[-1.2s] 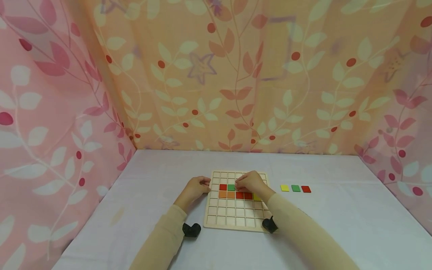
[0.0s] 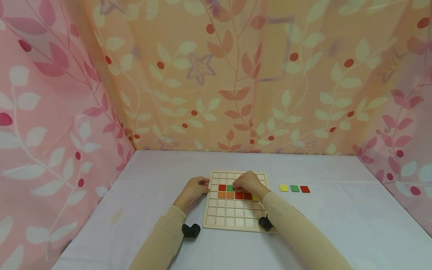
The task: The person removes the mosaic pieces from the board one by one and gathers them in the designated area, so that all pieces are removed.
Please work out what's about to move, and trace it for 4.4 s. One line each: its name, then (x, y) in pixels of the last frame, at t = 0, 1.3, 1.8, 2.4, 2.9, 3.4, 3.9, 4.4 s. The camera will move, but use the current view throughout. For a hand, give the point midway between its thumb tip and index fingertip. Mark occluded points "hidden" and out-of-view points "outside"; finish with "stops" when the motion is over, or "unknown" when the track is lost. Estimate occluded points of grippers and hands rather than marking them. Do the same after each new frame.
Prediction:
green square mosaic tile: (230, 188) (230, 188) (229, 188) (229, 187) (230, 184) (254, 182) (277, 180) (297, 180)
right hand: (231, 187) (231, 186) (230, 188) (230, 187) (232, 182) (254, 179) (278, 178) (298, 178)

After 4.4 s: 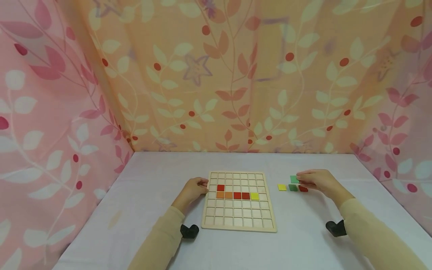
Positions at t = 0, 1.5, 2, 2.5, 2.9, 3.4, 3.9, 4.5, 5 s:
green square mosaic tile: (294, 179) hidden (314, 188) stops

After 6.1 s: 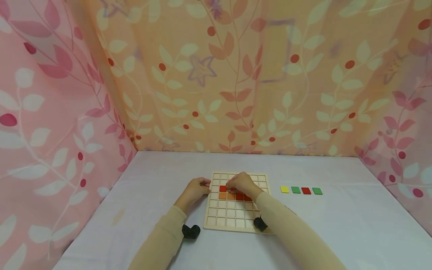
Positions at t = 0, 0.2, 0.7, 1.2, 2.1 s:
red square mosaic tile: (223, 189) (223, 189) (223, 188) (223, 187) (236, 181)
right hand: (225, 187) (225, 187) (224, 186) (223, 187) (237, 178)

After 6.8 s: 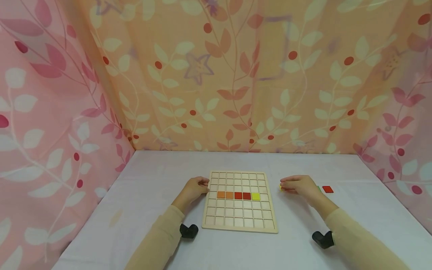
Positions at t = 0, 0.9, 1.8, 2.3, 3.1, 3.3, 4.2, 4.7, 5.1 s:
yellow square mosaic tile: (256, 197) (256, 197) (256, 196) (255, 197) (257, 195) (267, 193) (286, 199) stops
right hand: (281, 184) (259, 192) (258, 197) (257, 196) (259, 193) (269, 192) (289, 197) stops

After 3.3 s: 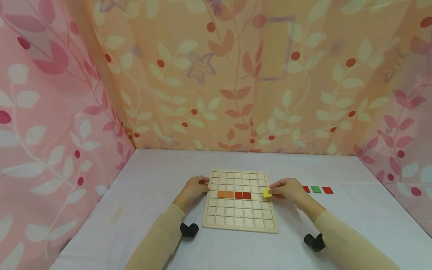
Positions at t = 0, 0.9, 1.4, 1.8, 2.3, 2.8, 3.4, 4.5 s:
yellow square mosaic tile: (267, 193) (286, 199) (287, 199) (286, 199) (286, 199) (286, 199) (286, 199) hidden
right hand: (269, 192) (289, 197) (290, 198) (290, 198) (287, 201) (288, 201) (288, 201) (262, 193)

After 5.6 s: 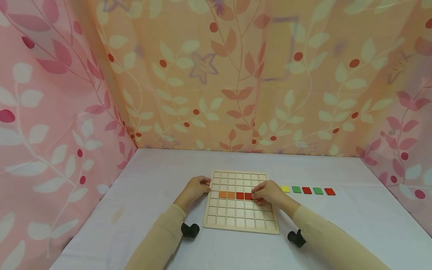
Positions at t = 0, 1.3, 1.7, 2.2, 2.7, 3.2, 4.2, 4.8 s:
red square mosaic tile: (248, 197) (249, 196) (260, 194) (280, 196) (297, 199) (301, 200) stops
right hand: (251, 197) (248, 195) (260, 192) (282, 194) (298, 196) (304, 199) stops

